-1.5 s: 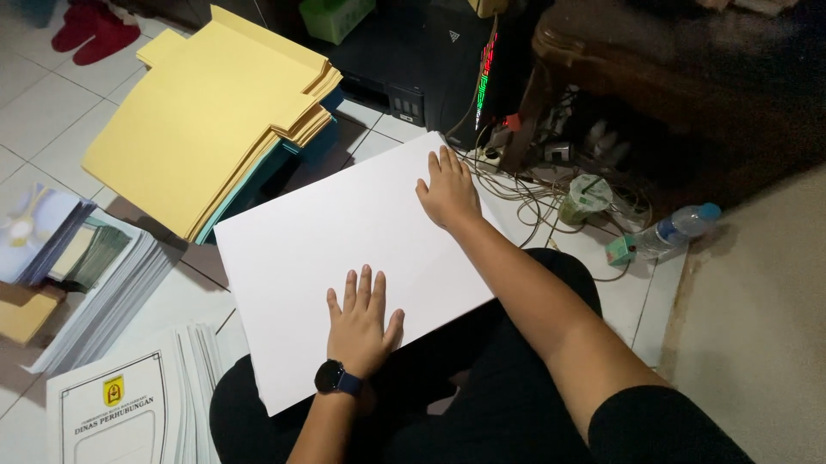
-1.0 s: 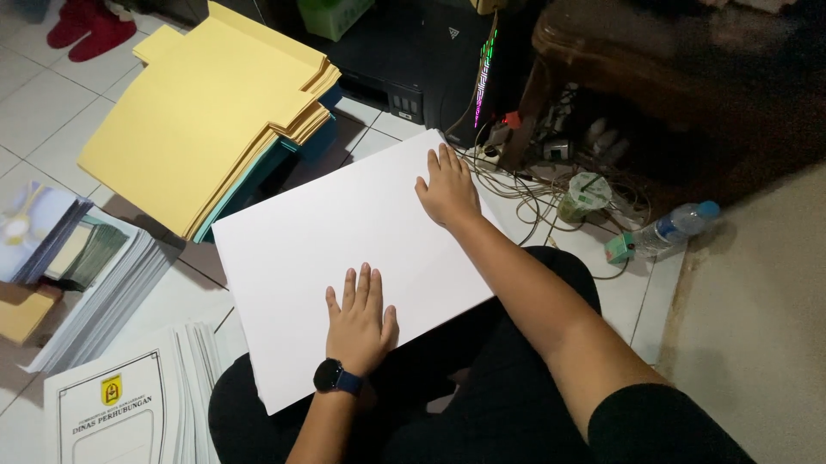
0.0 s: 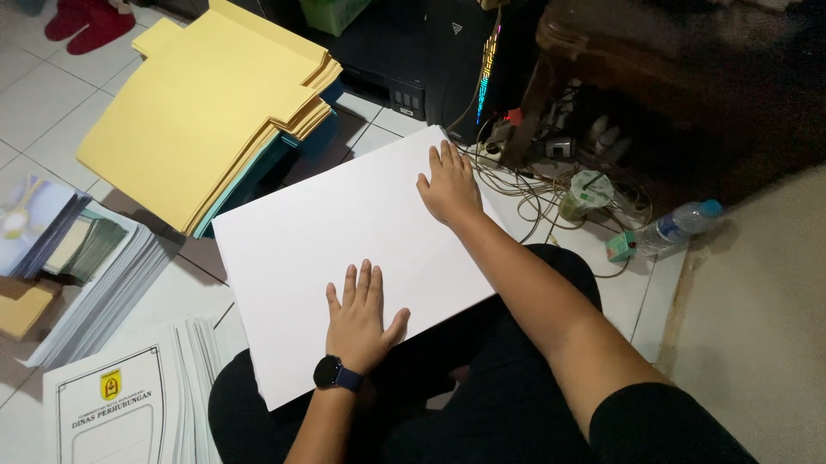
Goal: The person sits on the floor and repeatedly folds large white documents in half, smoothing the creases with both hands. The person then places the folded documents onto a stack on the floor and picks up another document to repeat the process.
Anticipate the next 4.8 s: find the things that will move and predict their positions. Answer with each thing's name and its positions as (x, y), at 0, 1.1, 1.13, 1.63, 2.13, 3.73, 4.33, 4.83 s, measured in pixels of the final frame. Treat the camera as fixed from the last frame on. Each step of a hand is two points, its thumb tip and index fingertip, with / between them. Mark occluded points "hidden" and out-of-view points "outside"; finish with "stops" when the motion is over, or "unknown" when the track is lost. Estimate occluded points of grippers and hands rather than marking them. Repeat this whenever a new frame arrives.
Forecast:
white printed folder with yellow emblem: (114, 411) (114, 411) (114, 411) (114, 411) outside (82, 326) (404, 216) (423, 213)
left hand: (407, 306)/(378, 268) (424, 336)/(371, 272) (424, 336)/(371, 272) (387, 350)/(354, 306) outside/(140, 456) (143, 444)/(126, 455) (355, 290)/(355, 269) (390, 288)/(379, 260)
right hand: (421, 176)/(433, 151) (335, 212)/(329, 185) (335, 212)/(329, 185) (336, 212)/(327, 186) (240, 363)/(220, 339) (223, 368)/(217, 315) (480, 228)/(479, 194) (498, 230)/(500, 199)

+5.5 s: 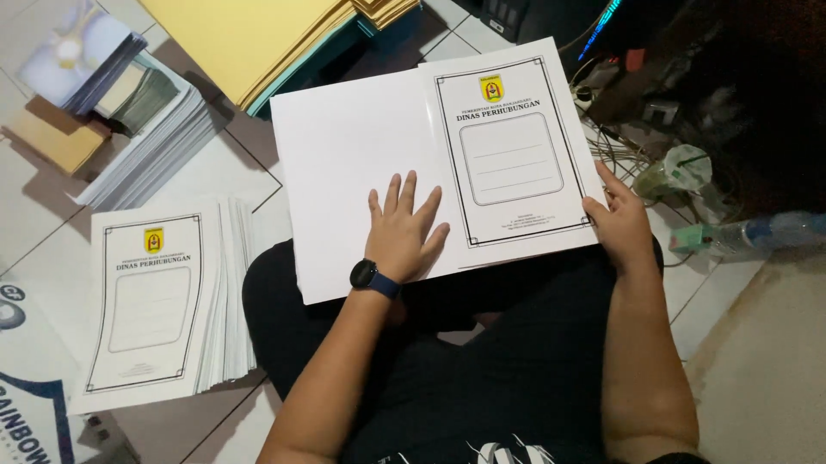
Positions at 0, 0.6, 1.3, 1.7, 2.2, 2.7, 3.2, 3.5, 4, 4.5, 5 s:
white printed folder with yellow emblem: (508, 155) (502, 157) (498, 159) (499, 160) (496, 159) (498, 146) (415, 174) (427, 174) (428, 175) (436, 172) (432, 169)
left hand: (449, 224)/(440, 191) (458, 242)/(440, 194) (458, 245)/(439, 195) (458, 244)/(441, 194) (459, 245)/(440, 195) (448, 235)/(440, 197) (386, 205)/(400, 183) (293, 229)/(322, 215) (308, 233)/(310, 251) (303, 229)/(290, 222) (414, 213)/(401, 182)
right hand: (589, 200)/(601, 159) (585, 200)/(594, 160) (581, 202)/(593, 164) (585, 201)/(593, 166) (584, 199)/(590, 173) (614, 167)/(567, 151) (446, 229)/(439, 194) (425, 253)/(429, 208) (420, 253)/(425, 212) (419, 254)/(424, 211) (435, 220)/(430, 185)

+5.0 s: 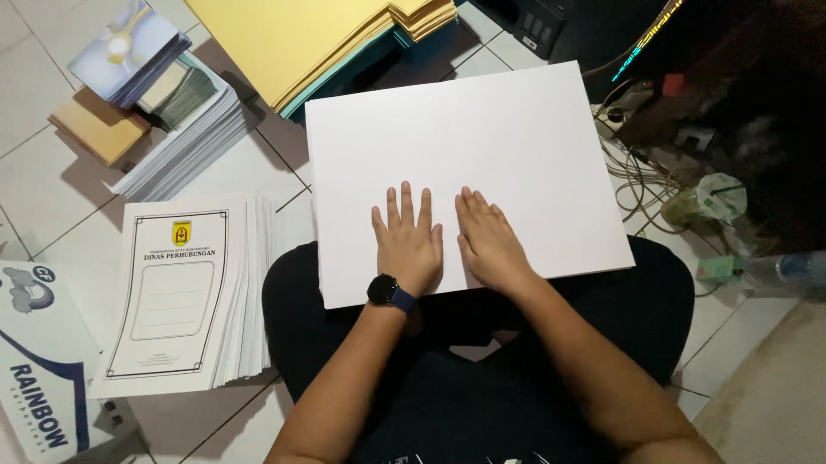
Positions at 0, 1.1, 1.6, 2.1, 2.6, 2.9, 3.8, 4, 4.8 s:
white printed folder with yellow emblem: (462, 183) (448, 194) (443, 193) (445, 197) (452, 189) (450, 190) (445, 202) (441, 195) (456, 191)
left hand: (439, 226)/(428, 194) (439, 229)/(423, 197) (473, 147)/(460, 118) (474, 145)/(461, 120) (453, 109)/(441, 88) (468, 206)/(453, 171) (479, 259)/(455, 215) (484, 225)/(448, 188) (465, 131)/(456, 103)
right hand: (458, 233)/(456, 198) (503, 226)/(509, 195) (557, 207)/(586, 181) (534, 112)/(565, 87) (533, 145)/(568, 117) (529, 145)/(567, 117) (474, 140)/(494, 109) (503, 176)/(518, 141) (515, 184)/(528, 146)

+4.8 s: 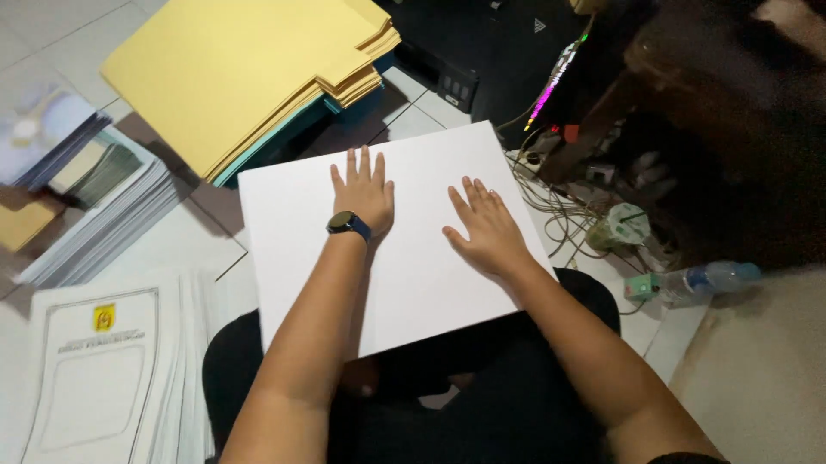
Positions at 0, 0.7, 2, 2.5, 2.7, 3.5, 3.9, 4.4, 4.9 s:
white printed folder with yellow emblem: (391, 238) (305, 243) stops
white printed folder with yellow emblem: (95, 384) (95, 384) (82, 390) outside (272, 237) (460, 217) stops
left hand: (391, 183)/(380, 158) (154, 401)/(149, 389) outside outside (180, 367)/(177, 370) (389, 260)/(396, 242) (410, 279)/(400, 240) (412, 284)/(397, 241) (411, 287)/(395, 240)
right hand: (442, 229)/(450, 192) (310, 301)/(319, 277) outside/(126, 461) outside/(158, 399) (346, 324)/(375, 255) (520, 246)/(530, 200) stops

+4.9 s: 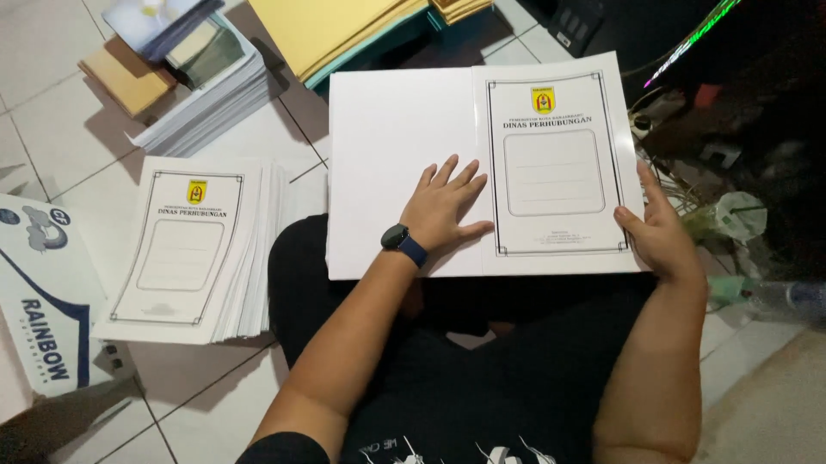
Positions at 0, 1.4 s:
right hand: (620, 209)/(641, 163) (680, 194)/(661, 186)

